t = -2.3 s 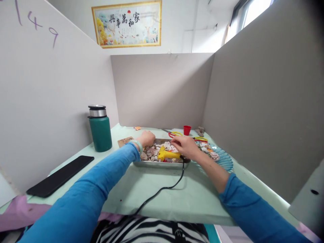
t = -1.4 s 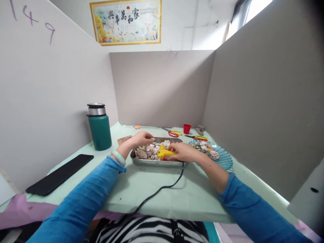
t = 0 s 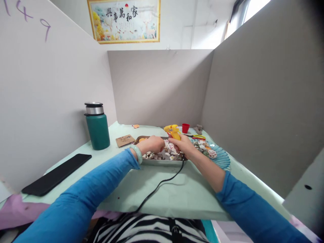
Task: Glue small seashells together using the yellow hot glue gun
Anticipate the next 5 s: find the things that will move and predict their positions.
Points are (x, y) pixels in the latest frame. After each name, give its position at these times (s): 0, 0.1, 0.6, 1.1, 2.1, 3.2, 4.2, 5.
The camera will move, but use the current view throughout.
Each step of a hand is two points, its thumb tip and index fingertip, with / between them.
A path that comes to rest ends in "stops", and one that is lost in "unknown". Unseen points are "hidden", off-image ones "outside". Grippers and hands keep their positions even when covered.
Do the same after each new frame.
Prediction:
yellow hot glue gun: (173, 131) (173, 131) (174, 130) (171, 132) (174, 130) (170, 134) (167, 136) (165, 137)
small white seashell: hidden hidden hidden (164, 142) (162, 141) (151, 131) stops
left hand: (157, 151)/(160, 153) (157, 152)/(159, 153) (161, 144)/(161, 144) (164, 144)/(163, 145) (162, 141)/(162, 142) (150, 132)/(151, 133) (151, 131)/(151, 132) (151, 130)/(150, 131)
right hand: (168, 139)/(170, 138) (168, 139)/(170, 138) (168, 139)/(170, 138) (165, 142)/(166, 139) (166, 139)/(169, 135) (165, 143)/(165, 141) (164, 144)/(163, 143) (165, 145)/(164, 144)

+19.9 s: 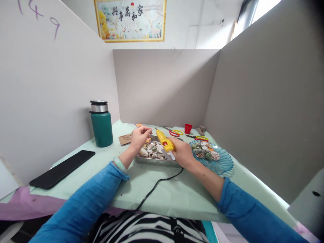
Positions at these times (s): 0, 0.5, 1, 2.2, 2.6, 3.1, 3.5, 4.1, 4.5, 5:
yellow hot glue gun: (165, 140) (164, 141) (165, 140) (165, 140) (164, 142) (172, 143) (171, 153) stops
green spiral seashell: hidden hidden hidden hidden hidden hidden hidden (154, 139) (162, 132) (165, 133)
right hand: (169, 147)/(165, 140) (169, 148)/(164, 140) (169, 147)/(165, 140) (169, 148)/(165, 140) (168, 148)/(164, 142) (171, 149)/(174, 144) (168, 151)/(169, 148) (155, 145)/(153, 140) (159, 135)/(162, 131) (165, 131)/(163, 128)

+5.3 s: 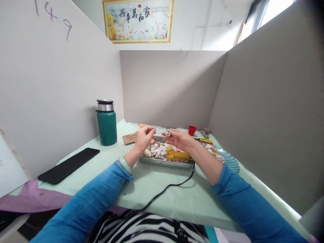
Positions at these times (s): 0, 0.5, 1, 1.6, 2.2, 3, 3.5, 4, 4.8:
small white seashell: (156, 129) (157, 129) (158, 130) (160, 132) stops
left hand: (155, 129)/(155, 131) (156, 130)/(156, 132) (157, 132)/(157, 133) (158, 133)/(159, 135) (158, 134)/(159, 135) (157, 134)/(158, 135) (158, 135)/(159, 136) (159, 134)/(161, 134) (158, 132)/(159, 131)
right hand: (169, 131)/(168, 130) (166, 133)/(166, 132) (166, 131)/(169, 130) (164, 135)/(166, 131) stops

